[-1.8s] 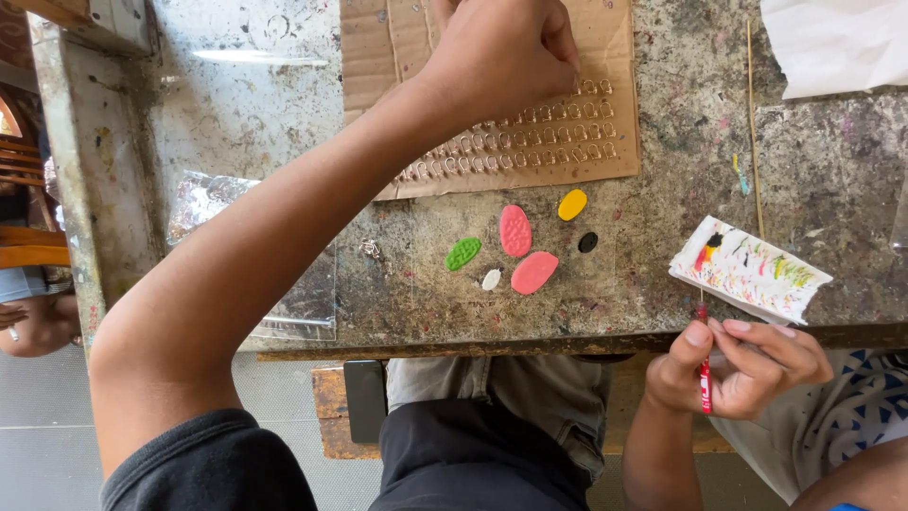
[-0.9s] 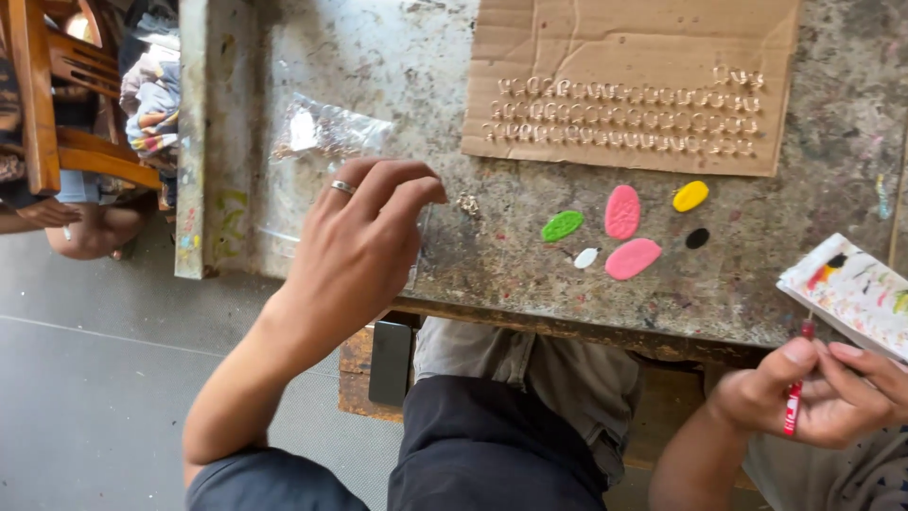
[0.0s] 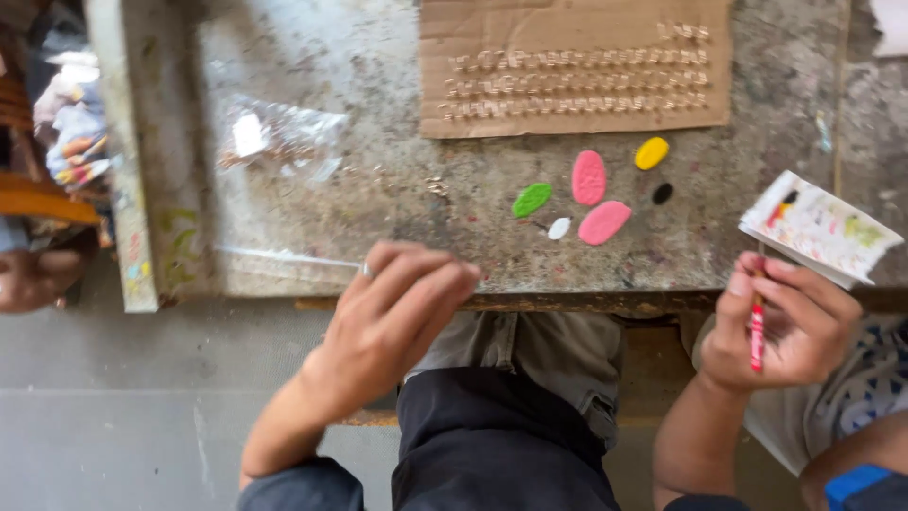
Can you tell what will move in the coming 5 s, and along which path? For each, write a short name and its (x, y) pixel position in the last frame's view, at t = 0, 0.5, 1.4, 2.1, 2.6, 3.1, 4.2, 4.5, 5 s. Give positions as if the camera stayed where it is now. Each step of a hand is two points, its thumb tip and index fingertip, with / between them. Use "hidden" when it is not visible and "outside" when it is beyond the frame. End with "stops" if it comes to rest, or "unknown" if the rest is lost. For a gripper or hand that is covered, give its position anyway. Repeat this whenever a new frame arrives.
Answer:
red needle-tipped tool: (758, 315) (766, 298) (552, 350) (676, 283) (651, 256) (650, 257) (565, 321) stops
small gold earring: hidden (506, 324) (499, 320) (494, 314) (491, 298) stops
left hand: (468, 291)/(465, 278) (499, 329)/(498, 329) (495, 314)/(494, 315) (490, 314)/(483, 313) (488, 302)/(481, 297) stops
right hand: (752, 273)/(767, 286) (757, 257)/(765, 278) (521, 324)/(517, 320) (644, 254)/(671, 259) (623, 221)/(637, 232) (620, 223)/(633, 234) (516, 300)/(524, 304) stops

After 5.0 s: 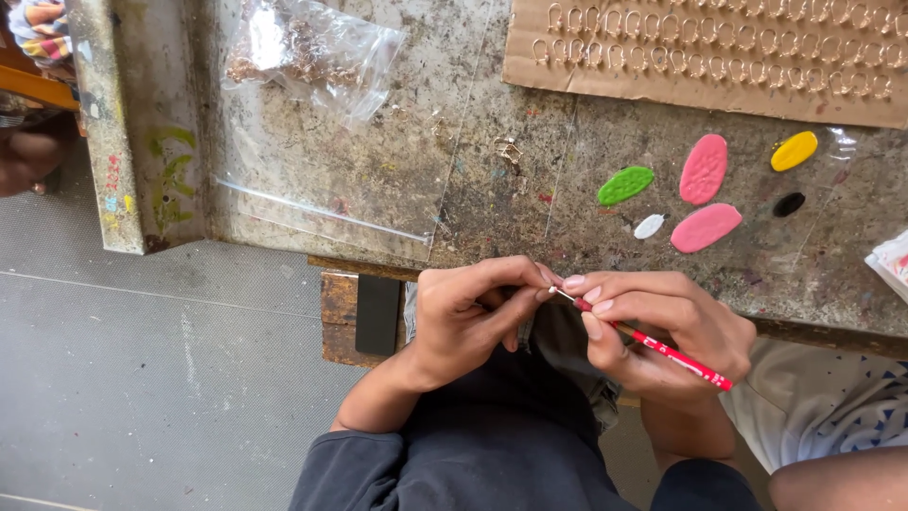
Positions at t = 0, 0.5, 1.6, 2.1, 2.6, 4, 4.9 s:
red needle-tipped tool: (648, 341) (650, 339) (647, 343) (649, 340) (648, 342) (600, 361) outside
small gold earring: (552, 290) (552, 290) (551, 290) (550, 290) (549, 292) (548, 346) (543, 334)
left hand: (543, 291)/(541, 292) (543, 289)/(543, 292) (542, 290)/(541, 294) (542, 288)/(541, 294) (542, 290)/(540, 297) (542, 338)/(539, 314) (540, 322)/(533, 321)
right hand: (588, 305)/(596, 311) (589, 302)/(597, 310) (587, 306)/(597, 314) (589, 304)/(598, 314) (589, 303)/(598, 313) (577, 311)/(548, 336) outside

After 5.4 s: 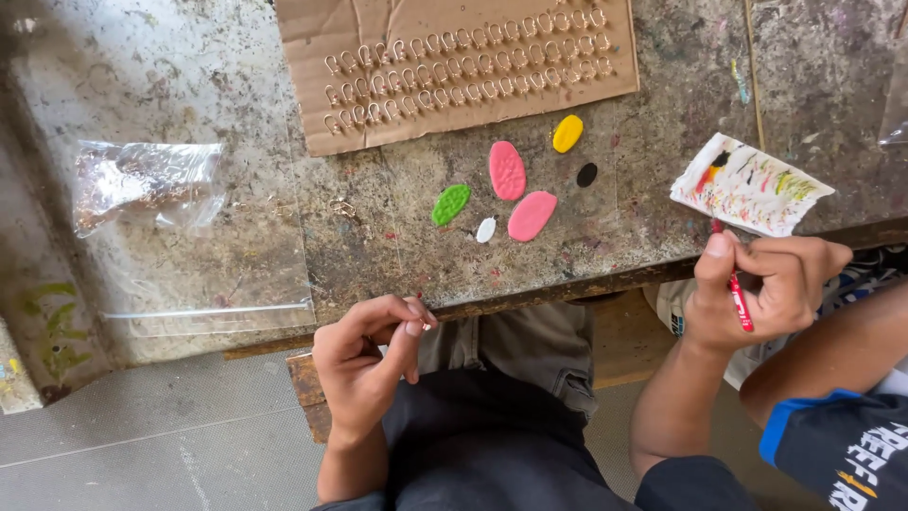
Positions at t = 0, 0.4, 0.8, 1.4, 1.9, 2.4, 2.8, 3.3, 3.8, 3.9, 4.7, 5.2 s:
red needle-tipped tool: (732, 275) (745, 297) (681, 230) (670, 182) (684, 187) (512, 332) (511, 336) (508, 336) (508, 336) (509, 336) (507, 338) (517, 336)
right hand: (727, 235)/(731, 263) (729, 259)/(751, 260) (627, 202)/(642, 192) (614, 168)/(626, 170) (625, 173)/(639, 174) (449, 324)/(461, 328) (454, 324)/(462, 330) (453, 326)/(461, 326) (453, 327)/(458, 328) (454, 327)/(459, 327) (453, 331)/(458, 329) (464, 332)/(474, 328)

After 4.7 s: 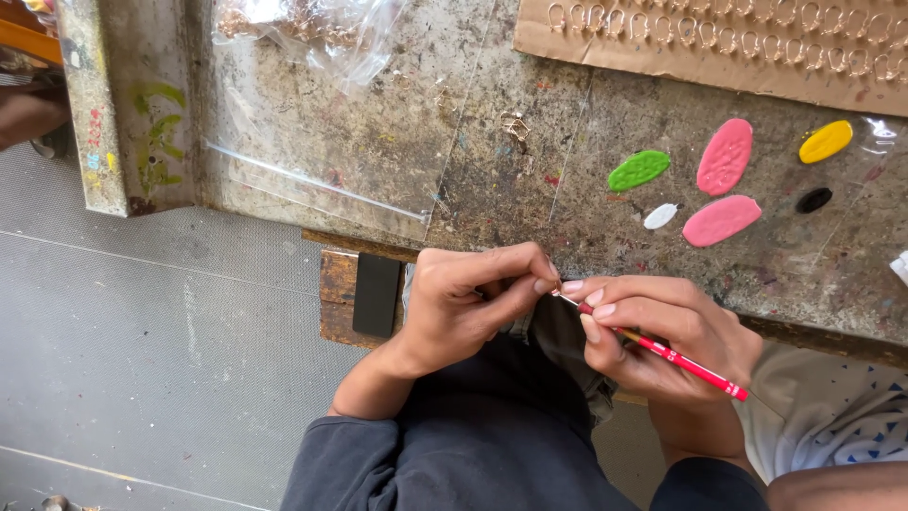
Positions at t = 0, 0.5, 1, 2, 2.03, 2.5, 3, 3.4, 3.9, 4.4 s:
red needle-tipped tool: (657, 348) (676, 353) outside outside (896, 350) (664, 356) (651, 355) stops
right hand: (587, 313)/(598, 314) (607, 321)/(620, 321) (898, 227)/(900, 235) (848, 278)/(861, 283) (796, 302)/(801, 303) (587, 315)/(604, 321) stops

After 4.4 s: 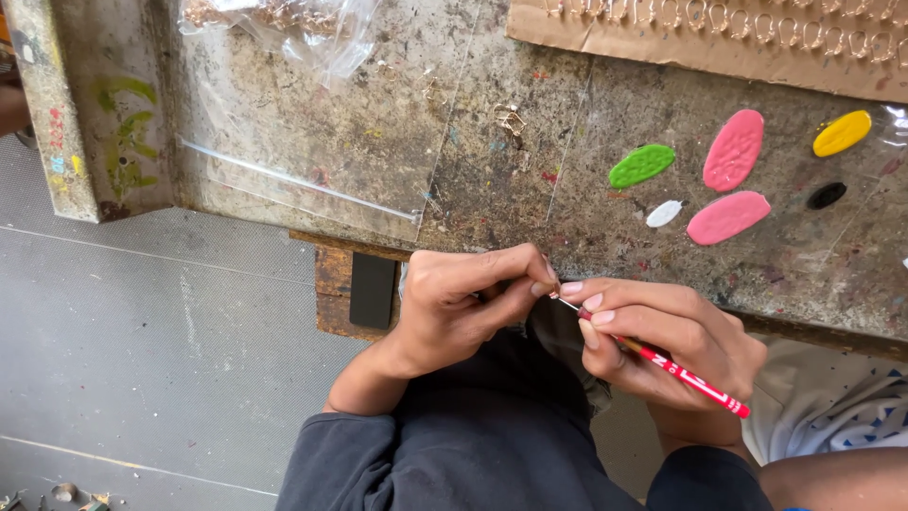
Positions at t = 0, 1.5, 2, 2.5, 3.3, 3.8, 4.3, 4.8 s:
red needle-tipped tool: (657, 359) (652, 362) (648, 362) (648, 361) (653, 360) (662, 367) (741, 395) outside
left hand: (540, 280)/(542, 282) (538, 280)/(543, 285) (538, 280)/(544, 284) (537, 281)/(543, 287) (538, 283)/(544, 284) (539, 283)/(544, 285) (545, 286)/(548, 297) (548, 281)/(542, 303)
right hand: (586, 317)/(601, 322) (583, 325)/(598, 326) (581, 325)/(596, 324) (581, 323)/(595, 323) (584, 322)/(599, 322) (591, 332)/(608, 334) (701, 342)/(735, 361) outside

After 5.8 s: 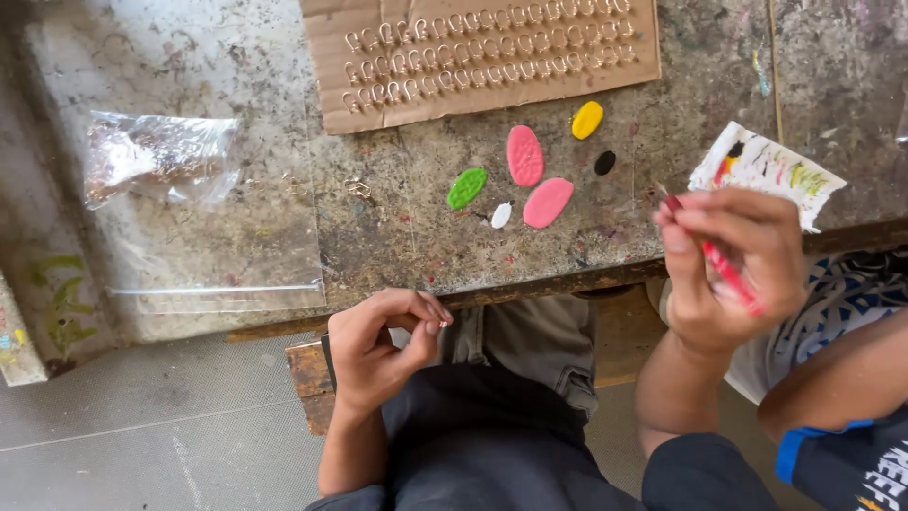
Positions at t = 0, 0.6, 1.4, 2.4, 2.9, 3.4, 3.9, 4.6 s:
red needle-tipped tool: (712, 255) (682, 131) (686, 133) (512, 329) stops
small gold earring: (443, 324) (440, 311) (435, 303) stops
left hand: (434, 313)/(429, 320) (430, 301)/(427, 304) (422, 297)/(422, 296) stops
right hand: (675, 213)/(693, 213) (630, 105)/(650, 115) (632, 107)/(653, 118) (460, 316)/(471, 312) stops

